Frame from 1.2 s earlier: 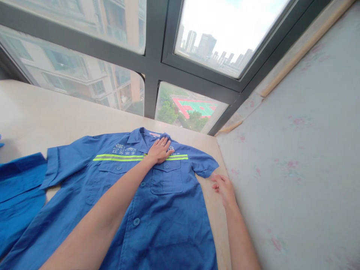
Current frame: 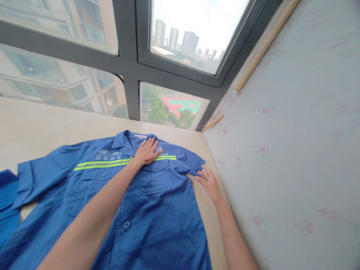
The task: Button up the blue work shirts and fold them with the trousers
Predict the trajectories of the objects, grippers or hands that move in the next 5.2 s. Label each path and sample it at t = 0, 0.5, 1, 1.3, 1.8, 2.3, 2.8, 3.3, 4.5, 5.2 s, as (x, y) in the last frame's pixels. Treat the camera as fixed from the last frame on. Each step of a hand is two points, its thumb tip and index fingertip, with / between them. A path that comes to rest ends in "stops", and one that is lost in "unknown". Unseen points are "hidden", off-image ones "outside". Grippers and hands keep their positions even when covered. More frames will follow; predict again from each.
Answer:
blue short-sleeved work shirt: (131, 197) (130, 198) (129, 223) (126, 231) (124, 234) (125, 225) (129, 215) (129, 211) stops
right hand: (196, 176)/(201, 166) (201, 185)/(200, 184) (195, 253)/(193, 251) outside (203, 194)/(209, 185) (189, 156)/(192, 157) (185, 154)/(186, 153) (173, 149)/(173, 150) (176, 143)/(174, 144) (186, 151)/(190, 154)

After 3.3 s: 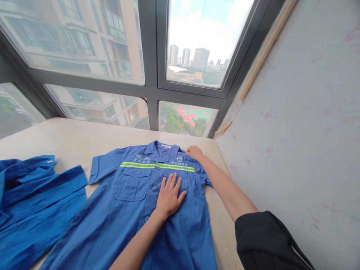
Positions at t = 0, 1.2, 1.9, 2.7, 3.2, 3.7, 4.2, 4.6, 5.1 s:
blue short-sleeved work shirt: (151, 205) (151, 205) (151, 205) (148, 214) (148, 217) (149, 219) stops
right hand: (186, 154)/(186, 154) (189, 149)/(187, 150) (198, 156)/(202, 158) (214, 163)/(216, 164) (217, 159)/(217, 162) (216, 168)/(218, 166) (212, 165)/(213, 171) (214, 181)/(219, 181) (213, 170)/(214, 173)

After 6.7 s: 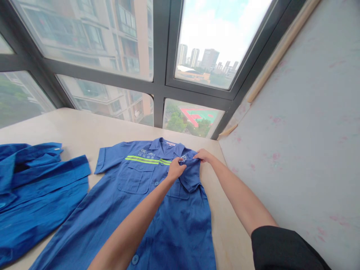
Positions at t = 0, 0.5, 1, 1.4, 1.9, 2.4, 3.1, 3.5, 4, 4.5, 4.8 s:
blue short-sleeved work shirt: (151, 204) (157, 199) (157, 198) (160, 198) (160, 198) (160, 198) (160, 198) (160, 198) (160, 198) (162, 194) (162, 195)
left hand: (184, 166)/(184, 160) (180, 171)/(179, 164) (192, 177)/(190, 166) (193, 178)/(190, 167) (195, 179)/(190, 167) (151, 149)/(152, 145) (149, 147)/(147, 141) (149, 146)/(146, 140) (144, 147)/(143, 141) (120, 157)/(111, 151) (111, 153)/(106, 155)
right hand: (192, 158)/(195, 158) (196, 151)/(198, 149) (190, 170)/(193, 161) (191, 170)/(195, 161) (188, 160)/(192, 153) (187, 160)/(190, 153) (189, 161)/(192, 154) (190, 160)/(196, 154) (190, 159)/(194, 152) (191, 160)/(194, 154) (180, 160)/(179, 151)

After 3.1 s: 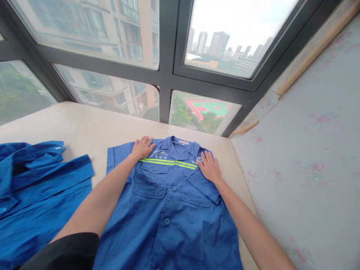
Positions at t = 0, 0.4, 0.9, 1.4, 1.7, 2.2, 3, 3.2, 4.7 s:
blue short-sleeved work shirt: (170, 204) (170, 204) (170, 204) (170, 202) (169, 203) (163, 201) (163, 200) (166, 200) (165, 224)
left hand: (155, 145)/(153, 138) (155, 144)/(152, 137) (150, 144)/(148, 138) (124, 156)/(116, 149) (115, 152)/(110, 153) (108, 145)/(108, 148) (142, 154)/(143, 148) (148, 158)/(150, 149) (127, 174)/(128, 163)
right hand: (199, 161)/(202, 153) (200, 159)/(206, 153) (200, 158)/(204, 151) (201, 160)/(204, 152) (190, 161)/(188, 151) (124, 183)/(126, 167) (156, 156)/(159, 147) (146, 146)/(141, 137) (188, 191)/(193, 176)

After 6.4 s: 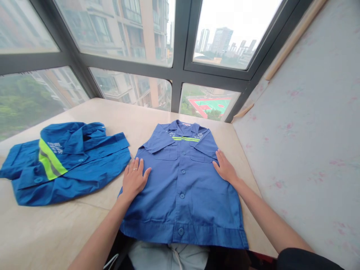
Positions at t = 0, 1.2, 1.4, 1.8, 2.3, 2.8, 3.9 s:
left hand: (149, 169)/(142, 160) (176, 179)/(170, 166) (173, 181)/(165, 168) (158, 188)/(153, 173) (161, 237)/(163, 207) (151, 233)/(165, 216) (125, 215)/(134, 208)
right hand: (214, 162)/(216, 151) (201, 195)/(201, 180) (209, 196)/(208, 181) (213, 198)/(212, 183) (204, 234)/(201, 208) (202, 239)/(189, 218) (217, 218)/(219, 215)

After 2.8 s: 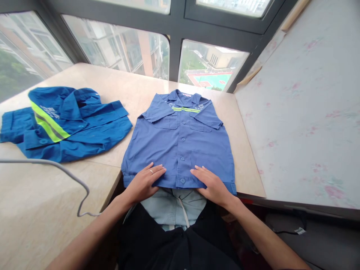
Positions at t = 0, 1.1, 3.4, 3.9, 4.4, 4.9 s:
blue short-sleeved work shirt: (182, 138) (181, 137) (178, 139) (185, 132) (182, 130) (180, 131)
left hand: (157, 182)/(168, 171) (132, 169)/(139, 164) (33, 135)/(49, 137) (117, 64)/(125, 82) (144, 83)/(143, 96) (151, 92)/(150, 99)
right hand: (199, 185)/(189, 171) (213, 170)/(214, 169) (278, 145)/(244, 137) (235, 114)/(232, 117) (220, 108)/(219, 112) (210, 109)/(211, 112)

